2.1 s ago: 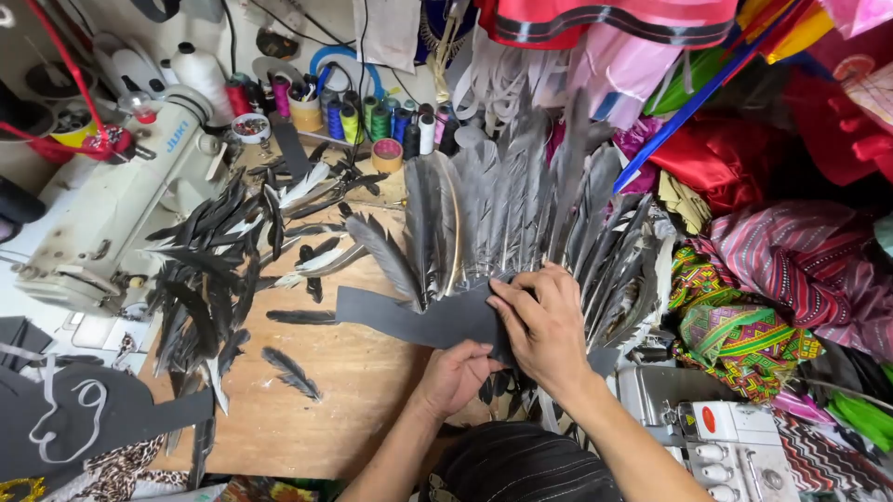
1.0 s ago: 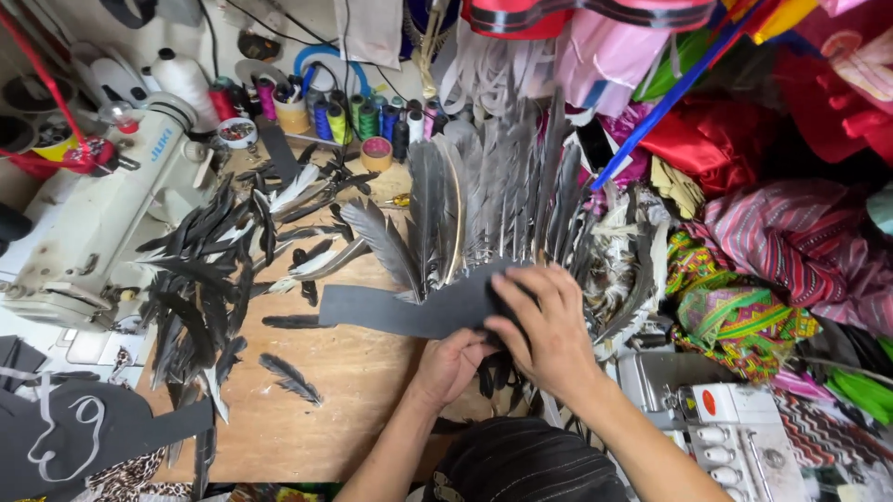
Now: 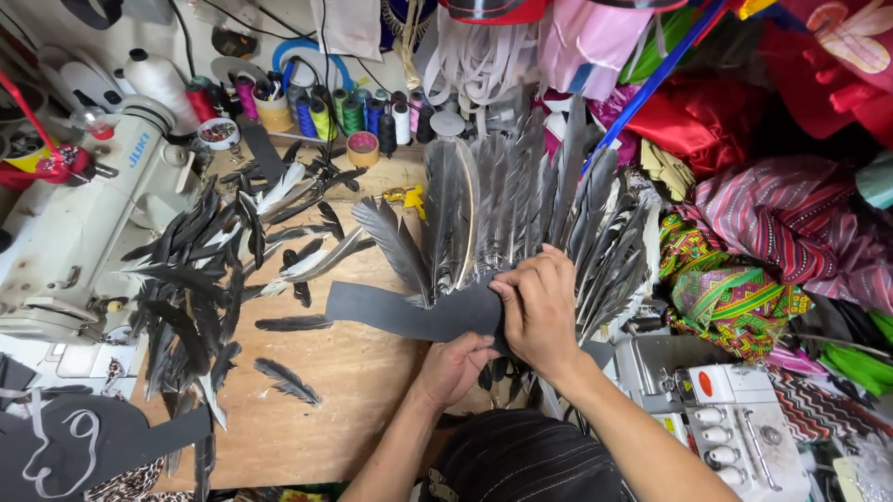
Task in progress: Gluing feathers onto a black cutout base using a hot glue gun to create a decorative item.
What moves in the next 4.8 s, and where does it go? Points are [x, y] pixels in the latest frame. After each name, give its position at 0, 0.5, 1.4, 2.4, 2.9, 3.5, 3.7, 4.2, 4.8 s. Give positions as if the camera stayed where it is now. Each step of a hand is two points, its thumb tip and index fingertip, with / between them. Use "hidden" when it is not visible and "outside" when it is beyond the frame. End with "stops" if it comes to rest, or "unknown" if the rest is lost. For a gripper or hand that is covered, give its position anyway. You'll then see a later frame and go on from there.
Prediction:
black cutout base with feathers: [467, 310] [437, 299] [428, 306] [347, 304] [353, 339] [371, 329] [366, 334] stops
left hand: [494, 339]/[492, 339] [427, 331]/[429, 323] [436, 326]/[429, 335] [355, 341]/[351, 329] [367, 363]/[358, 355] [379, 353]/[384, 354] [391, 360]/[405, 363] [450, 371]/[455, 371] [437, 354]/[442, 363]
right hand: [493, 283]/[499, 281] [579, 285]/[587, 314] [492, 315]/[487, 305] [493, 381]/[487, 352] [454, 326]/[453, 307] [492, 366]/[491, 351] [510, 385]/[507, 383] [532, 376]/[543, 390] [532, 437]/[536, 436]

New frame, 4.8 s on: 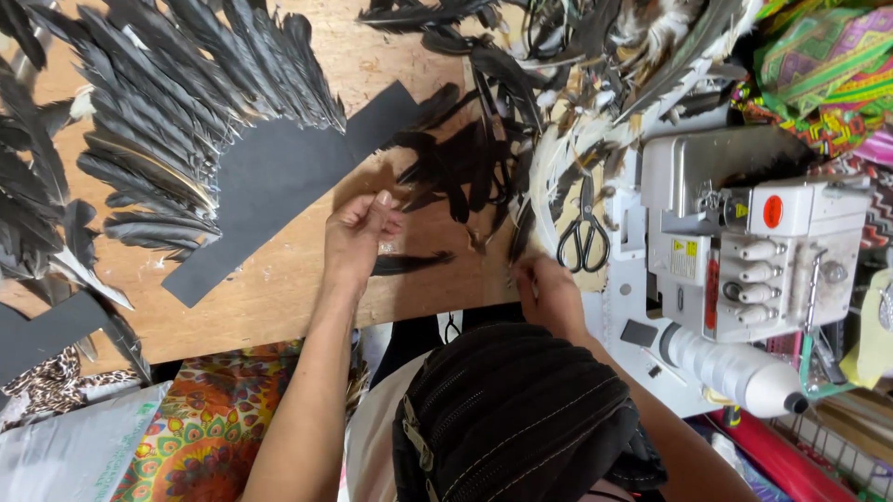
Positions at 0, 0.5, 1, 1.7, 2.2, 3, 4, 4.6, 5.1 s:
bunch of small brown and white feathers: [656, 25] [656, 25] [656, 25] [656, 25] [656, 25] outside outside [449, 162] [447, 163]
left hand: [387, 194]/[397, 204] [439, 229]/[430, 224] [473, 236]/[468, 237] [461, 230]/[452, 234] [390, 239]/[387, 245] [391, 244]/[390, 252] [386, 234]/[391, 245] [371, 267]/[374, 271] [402, 248]/[400, 243]
right hand: [518, 275]/[522, 272] [516, 216]/[521, 215] [543, 203]/[532, 213] [580, 176]/[577, 169] [605, 85]/[604, 73] [648, 19]/[680, 27] outside [488, 166]/[489, 150] [468, 136]/[473, 115]

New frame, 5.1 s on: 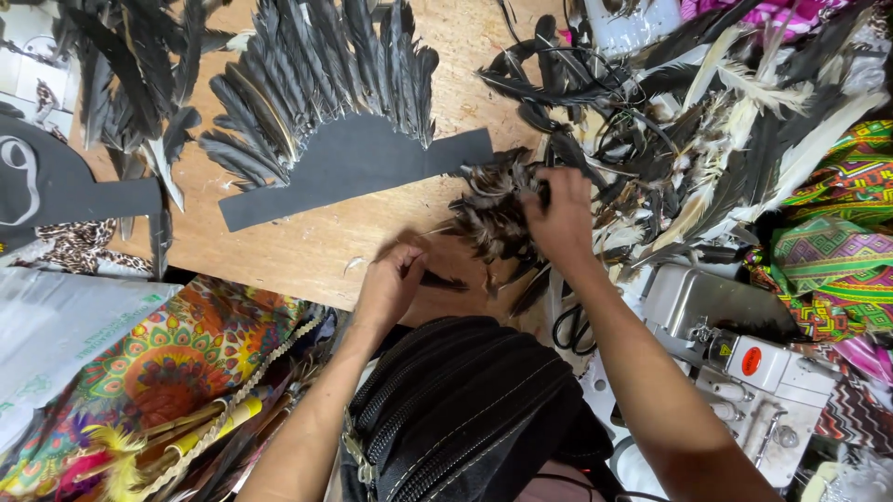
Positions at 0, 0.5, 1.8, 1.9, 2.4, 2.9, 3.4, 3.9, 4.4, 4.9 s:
bunch of small brown and white feathers: [500, 206] [521, 201] [492, 230] [500, 233] [530, 200] [584, 125] [554, 181] [479, 208] [461, 207] [465, 203]
left hand: [432, 259]/[432, 254] [535, 236]/[507, 180] [498, 228]/[473, 220] [495, 245]/[494, 240] [508, 241]/[490, 251] [466, 257]/[469, 256] [452, 238]/[456, 221] [405, 187]/[396, 185] [423, 190]/[412, 165] [437, 182]/[431, 166]
right hand: [525, 193]/[537, 179] [535, 186]/[528, 189] [505, 202]/[509, 216] [504, 210]/[506, 221] [529, 163]/[537, 160] [583, 118]/[579, 121] [568, 214]/[548, 211] [487, 208]/[511, 180] [471, 230]/[469, 195] [508, 192]/[508, 185]

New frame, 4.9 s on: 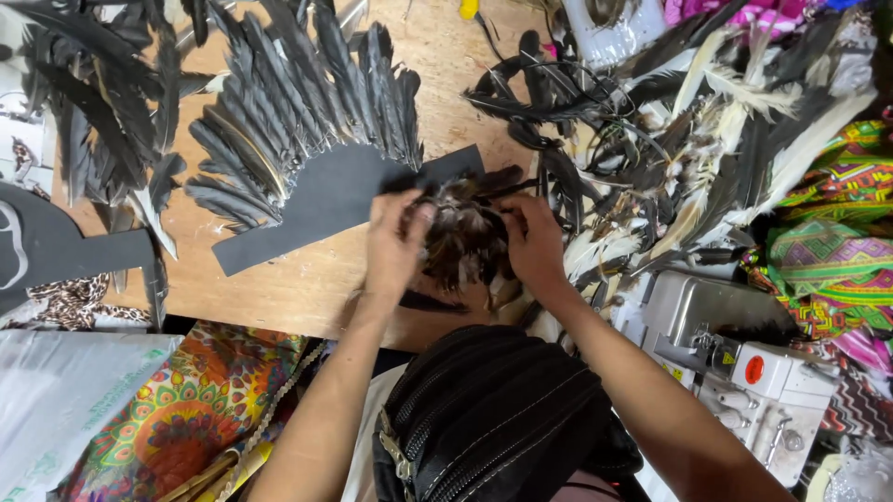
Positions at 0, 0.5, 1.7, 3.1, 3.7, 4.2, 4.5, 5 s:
yellow hot glue gun: [469, 7] [469, 7] [469, 7] [469, 7] [469, 7] [469, 7] [469, 7] [477, 27]
bunch of small brown and white feathers: [463, 234] [441, 232] [446, 240] [458, 233] stops
left hand: [433, 211]/[425, 195] [394, 219]/[395, 214] [430, 228]/[430, 214] [461, 248]/[458, 238] [462, 244]/[459, 240] [439, 264]/[431, 235] [470, 239]/[455, 225] [337, 202]/[341, 201]
right hand: [505, 214]/[504, 208] [487, 13]/[501, 20] [459, 228]/[461, 226] [473, 241]/[467, 242] [474, 240]/[468, 245] [497, 241]/[500, 249] [479, 238]/[477, 247] [474, 47]/[505, 36]

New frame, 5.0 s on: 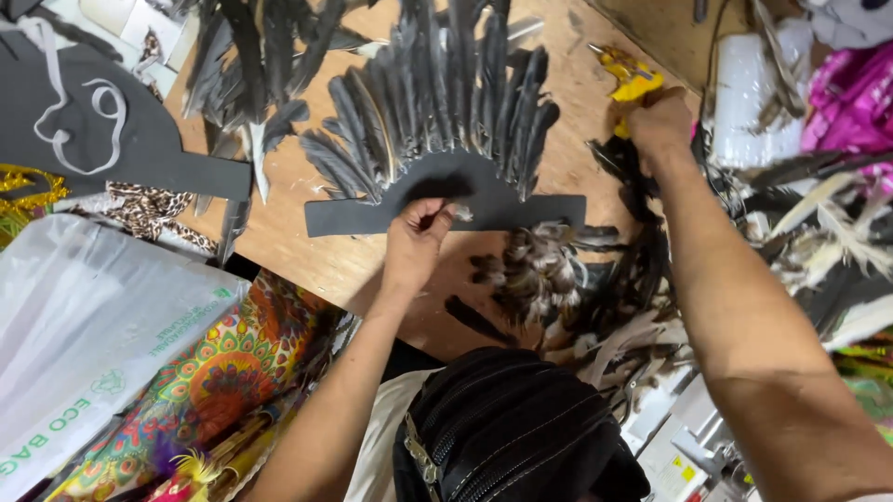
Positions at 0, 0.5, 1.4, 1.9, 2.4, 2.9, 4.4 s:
yellow hot glue gun: [632, 86] [632, 103] [489, 129] [490, 132] [487, 135] [482, 137] [545, 151]
small fluffy feather: [458, 212] [422, 131] [434, 136] [441, 138] [436, 138] [437, 140] [447, 144]
left hand: [453, 209]/[457, 210] [418, 131]/[417, 136] [429, 130]/[431, 124] [442, 132]/[436, 128] [436, 130]/[432, 126] [437, 134]/[431, 130] [447, 137]/[438, 123]
right hand: [617, 102]/[649, 103] [621, 115]/[622, 109] [488, 152]/[497, 137] [491, 157]/[495, 138] [489, 159]/[498, 134] [490, 168]/[500, 133] [539, 170]/[541, 151]

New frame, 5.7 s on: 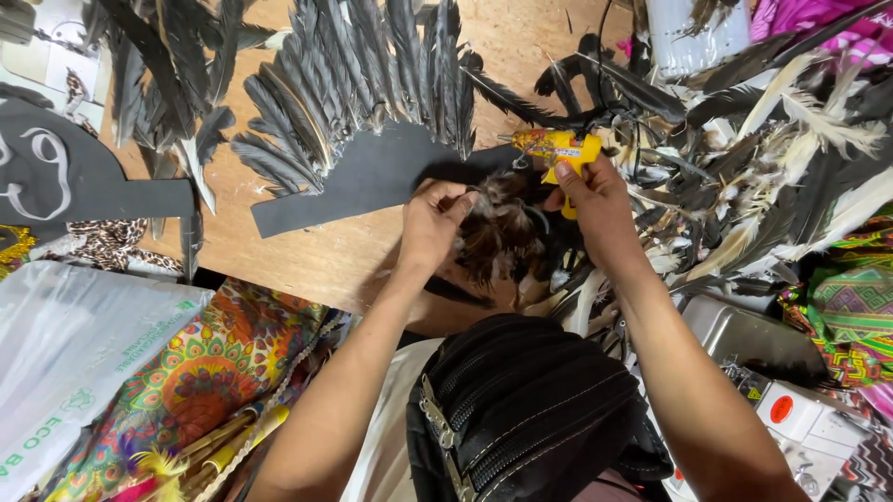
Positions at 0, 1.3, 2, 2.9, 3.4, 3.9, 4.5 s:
yellow hot glue gun: [562, 153] [541, 168] [531, 159] [518, 164] [460, 132] [394, 110] [389, 110]
small fluffy feather: [479, 202] [491, 202] [478, 202] [466, 191] [413, 173] [342, 150] [350, 139]
left hand: [476, 197]/[467, 193] [481, 207]/[472, 203] [461, 192]/[460, 196] [472, 207]/[457, 190] [405, 174]/[403, 167] [334, 139]/[324, 137] [344, 128]/[343, 128]
right hand: [561, 160]/[557, 158] [538, 166]/[525, 169] [529, 160]/[520, 165] [516, 163]/[507, 169] [451, 134]/[450, 135] [383, 124]/[403, 117] [382, 132]/[399, 123]

